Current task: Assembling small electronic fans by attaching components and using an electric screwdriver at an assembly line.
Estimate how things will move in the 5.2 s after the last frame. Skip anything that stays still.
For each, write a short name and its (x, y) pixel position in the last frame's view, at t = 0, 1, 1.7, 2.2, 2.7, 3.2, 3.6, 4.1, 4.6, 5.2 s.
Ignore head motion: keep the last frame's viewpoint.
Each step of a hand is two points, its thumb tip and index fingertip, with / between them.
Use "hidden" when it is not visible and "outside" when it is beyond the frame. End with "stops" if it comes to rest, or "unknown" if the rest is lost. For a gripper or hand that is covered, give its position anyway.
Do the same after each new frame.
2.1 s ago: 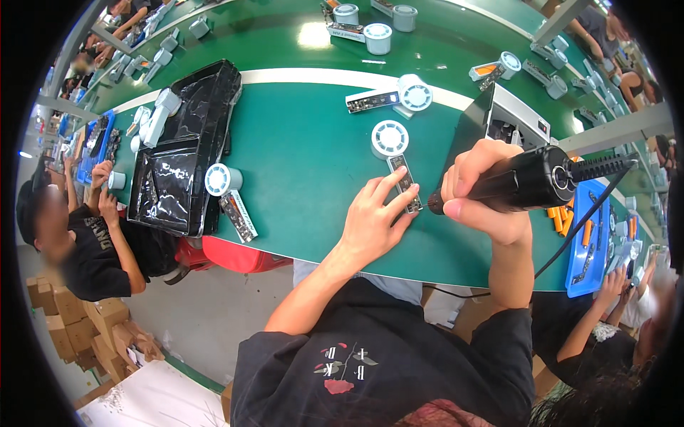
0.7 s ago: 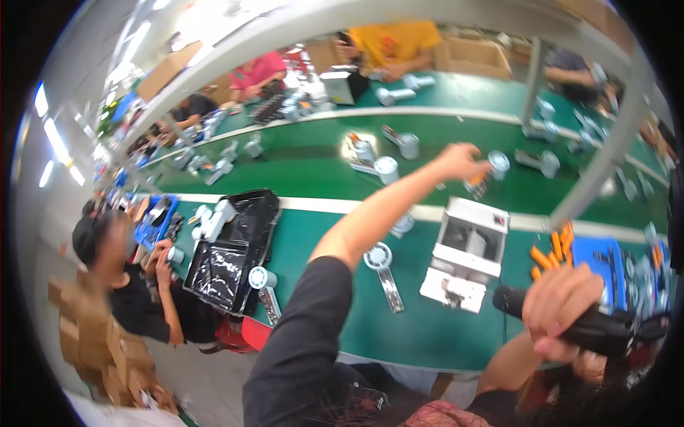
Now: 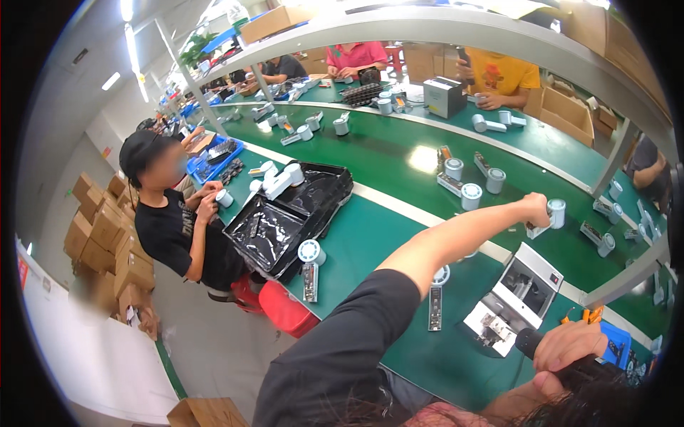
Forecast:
black electric screwdriver: (572, 368) (490, 321) (459, 314) (453, 318) (440, 327) (442, 329) (443, 331) (443, 334) (463, 334) (550, 327)
light blue fan with loose board and orange battery: (548, 218) (371, 252) stops
left hand: (544, 223)/(537, 218) (428, 336)/(440, 307) (430, 337)/(446, 307) (431, 337)/(446, 308) (433, 337)/(446, 307) (433, 336)/(444, 306) (433, 338)/(447, 306) (434, 339)/(447, 307) (435, 338)/(449, 307) (423, 346)/(454, 283)
right hand: (531, 381)/(559, 367) (480, 332)/(490, 304) (437, 334)/(461, 310) (430, 340)/(453, 316) (415, 345)/(431, 329) (420, 345)/(432, 336) (418, 346)/(431, 343) (417, 352)/(430, 348) (435, 379)/(447, 346) (542, 304)/(553, 313)

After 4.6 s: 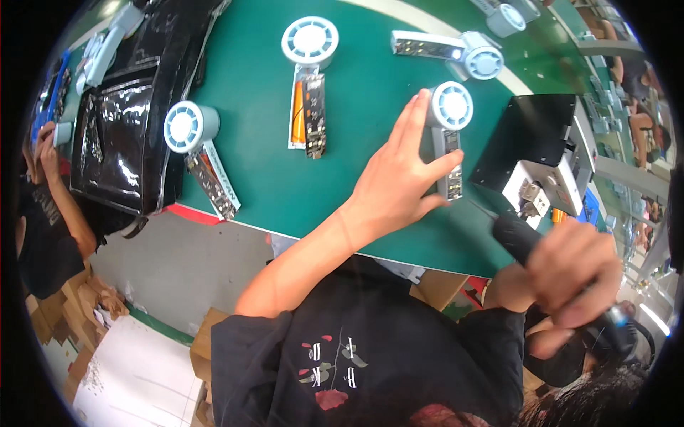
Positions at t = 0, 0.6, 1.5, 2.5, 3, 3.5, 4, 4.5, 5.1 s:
black electric screwdriver: (566, 286) (616, 256) (593, 225) (573, 257) (570, 248) (570, 251) (563, 251) (627, 301) (619, 309)
light blue handheld fan with exposed circuit board: (450, 133) (468, 165) (464, 175) (463, 174) (462, 175) (460, 176) (464, 179) (481, 187) outside
left hand: (439, 199)/(462, 160) (427, 218)/(475, 125) (451, 192)/(467, 124) (451, 189)/(469, 122) unknown
right hand: (533, 354)/(561, 326) (616, 227)/(618, 237) (562, 172)/(584, 183) (512, 190)/(547, 203) (504, 186)/(541, 197) (518, 200)/(560, 207) (491, 195)/(518, 214) unknown

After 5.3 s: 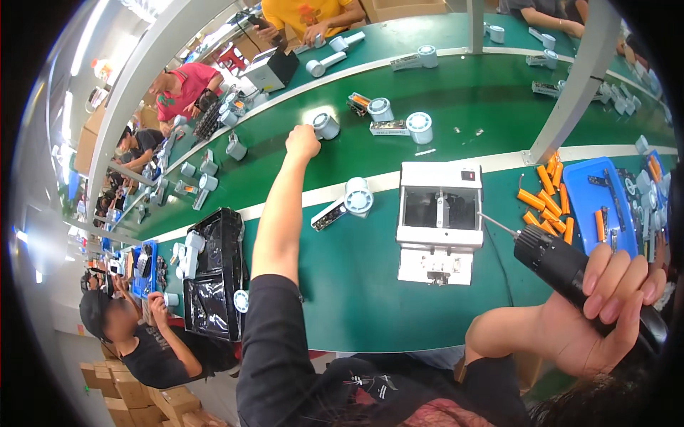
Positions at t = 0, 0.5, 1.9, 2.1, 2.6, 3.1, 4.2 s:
black electric screwdriver: (582, 283) (568, 291) (490, 278) (469, 279) (403, 317) (351, 281) (382, 299)
light blue handheld fan with exposed circuit board: (320, 128) (321, 147) stops
light blue handheld fan with exposed circuit board: (407, 127) (419, 122) (372, 277) stops
left hand: (310, 141)/(309, 134) (401, 129)/(414, 101) (378, 291)/(370, 242) (377, 292)/(366, 244) (380, 287)/(369, 239) (381, 288)/(368, 241) (376, 286)/(365, 243)
right hand: (635, 310)/(645, 294) (611, 307)/(629, 288) (459, 270)/(483, 252) (432, 273)/(456, 261) (391, 329)/(412, 300) (334, 267)/(341, 256) (366, 304)/(366, 280)

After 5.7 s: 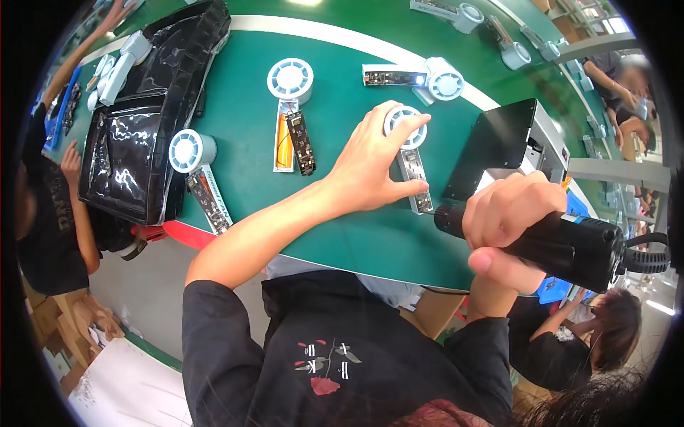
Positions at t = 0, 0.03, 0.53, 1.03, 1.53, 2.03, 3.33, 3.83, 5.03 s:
black electric screwdriver: (534, 240) (534, 240) (533, 250) (521, 267) (518, 280) (604, 259) (550, 236) (542, 245) (587, 257)
left hand: (419, 185)/(429, 119) (419, 185)/(429, 119) (419, 185)/(428, 120) (421, 186)/(430, 121) (422, 188)/(433, 123) (414, 182)/(424, 109) (415, 184)/(422, 107) (415, 184)/(420, 106) (419, 186)/(429, 112)
right hand: (469, 251)/(509, 237) (469, 251)/(509, 237) (463, 270)/(498, 258) (469, 304)/(492, 296) (488, 307)/(485, 298) (604, 282)/(622, 262) (477, 255)/(513, 239) (481, 275)/(504, 257) (555, 297)/(579, 271)

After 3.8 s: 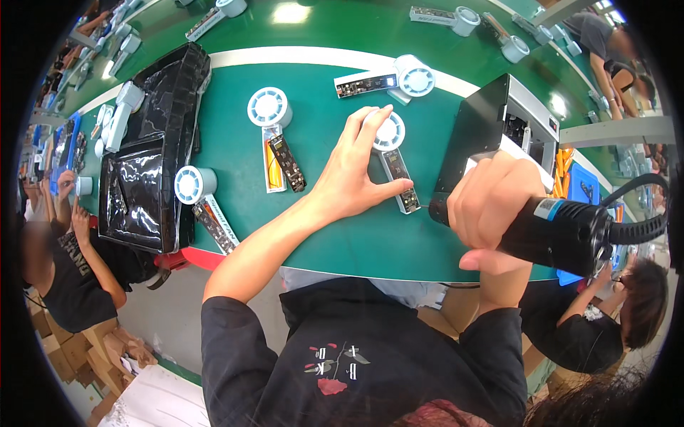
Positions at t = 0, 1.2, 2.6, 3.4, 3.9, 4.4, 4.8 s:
black electric screwdriver: (529, 226) (580, 232) (515, 173) (511, 200) (583, 203) (637, 236) (641, 249)
light blue handheld fan with exposed circuit board: (392, 155) (400, 156) (415, 181) (416, 182) (417, 179) (516, 96) outside
left hand: (405, 183)/(393, 107) (409, 185)/(402, 111) (417, 200)/(423, 143) (418, 201)/(425, 148) (414, 212)/(424, 180) (378, 142)/(389, 125) (339, 7)/(345, 10)
right hand: (467, 266)/(489, 244) (547, 280)/(574, 248) (465, 152)/(489, 138) (423, 191)/(468, 182) (565, 190)/(597, 174) (641, 215)/(647, 214) (643, 223)/(648, 226)

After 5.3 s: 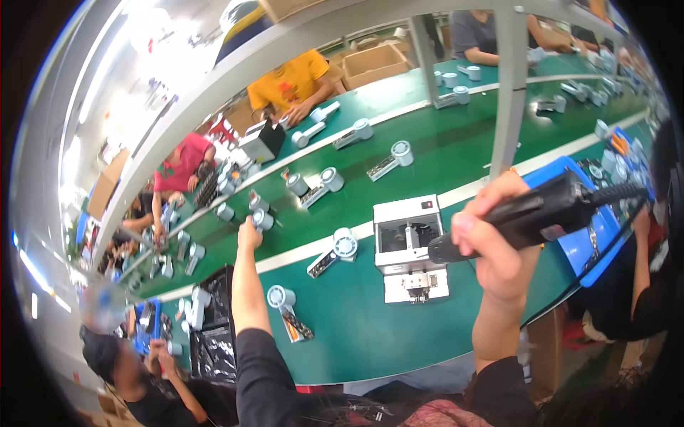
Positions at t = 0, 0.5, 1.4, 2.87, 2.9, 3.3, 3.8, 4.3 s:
black electric screwdriver: (518, 221) (479, 238) (417, 258) (384, 269) (382, 269) (367, 264) stops
light blue handheld fan with exposed circuit board: (261, 221) (303, 255) (363, 291) (361, 301) stops
left hand: (257, 230)/(251, 217) (310, 255)/(292, 217) (381, 303)/(365, 266) (383, 310)/(363, 270) stops
right hand: (457, 218)/(484, 208) (413, 251)/(433, 239) (396, 279)/(409, 248) (363, 299)/(372, 279) (361, 297)/(368, 278) (338, 279)/(348, 269) stops

